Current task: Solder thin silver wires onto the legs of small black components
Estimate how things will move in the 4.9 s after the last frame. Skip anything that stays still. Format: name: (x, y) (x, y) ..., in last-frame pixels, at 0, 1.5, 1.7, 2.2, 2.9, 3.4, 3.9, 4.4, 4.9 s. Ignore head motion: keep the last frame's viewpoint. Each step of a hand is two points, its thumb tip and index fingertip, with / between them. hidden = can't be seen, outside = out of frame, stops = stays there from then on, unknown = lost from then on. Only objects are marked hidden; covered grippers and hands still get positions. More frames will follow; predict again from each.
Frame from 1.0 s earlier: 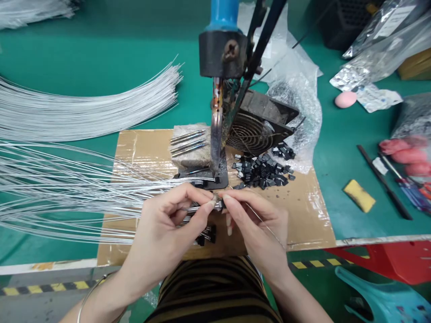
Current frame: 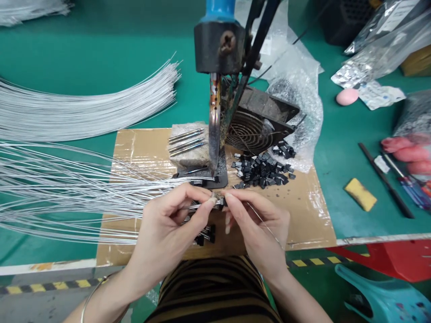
small black component: (221, 201) (219, 203) (219, 203) (218, 190) (214, 183) (214, 180) stops
pair of thin silver wires: (194, 206) (193, 207) (193, 207) (190, 195) (188, 186) (187, 184) stops
length of solder wire: (261, 220) (260, 221) (260, 222) (244, 203) (252, 206) (249, 208) stops
left hand: (213, 201)/(212, 209) (215, 202)/(214, 212) (215, 201)/(216, 211) (209, 190)/(208, 196) (206, 181)/(204, 188) (207, 179)/(204, 185) (207, 176)/(209, 180) stops
right hand: (226, 197)/(223, 195) (225, 199)/(220, 194) (225, 198)/(218, 193) (250, 197)/(245, 209) (234, 189)/(238, 198) (229, 191)/(236, 201) (229, 189)/(237, 202) (230, 189)/(237, 203) (228, 192)/(234, 200)

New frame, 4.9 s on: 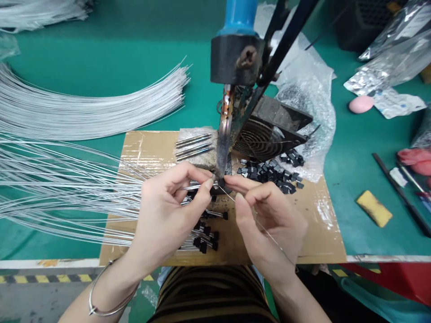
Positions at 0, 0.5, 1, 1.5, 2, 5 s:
length of solder wire: (257, 222) (255, 223) (255, 224) (254, 224) (255, 224) (293, 221)
right hand: (235, 200)/(241, 210) (234, 201)/(240, 213) (233, 202)/(239, 212) (232, 202)/(236, 211) (232, 199)/(237, 210) (262, 183)/(267, 188)

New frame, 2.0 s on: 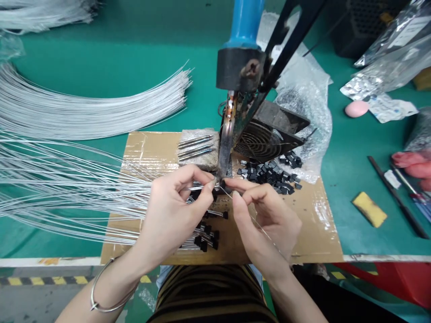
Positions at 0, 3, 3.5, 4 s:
pair of thin silver wires: (195, 188) hidden hidden (189, 182)
length of solder wire: (255, 223) (291, 221) hidden hidden
right hand: (232, 199)/(238, 209) (262, 184)/(267, 188) (384, 220)/(307, 200) (346, 215)/(307, 202)

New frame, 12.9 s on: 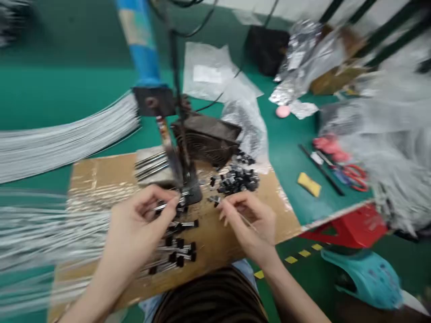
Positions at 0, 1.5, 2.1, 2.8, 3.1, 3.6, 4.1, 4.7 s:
length of solder wire: (248, 223) (209, 222) (209, 223) (209, 224) (210, 224) (207, 225) stops
right hand: (222, 204)/(222, 210) (195, 212)/(197, 219) (195, 212)/(196, 219) (195, 213)/(195, 217) (196, 213)/(196, 220) (195, 214)/(193, 218) stops

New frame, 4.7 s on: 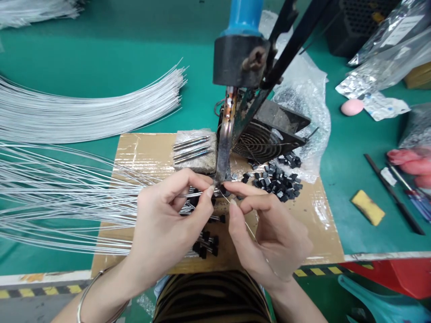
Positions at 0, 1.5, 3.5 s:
length of solder wire: (249, 228) (248, 229) (327, 208)
left hand: (211, 192)/(212, 197) (212, 193)/(212, 198) (150, 128)/(147, 123)
right hand: (232, 210)/(235, 215) (230, 208)/(233, 214) (368, 210)/(320, 207)

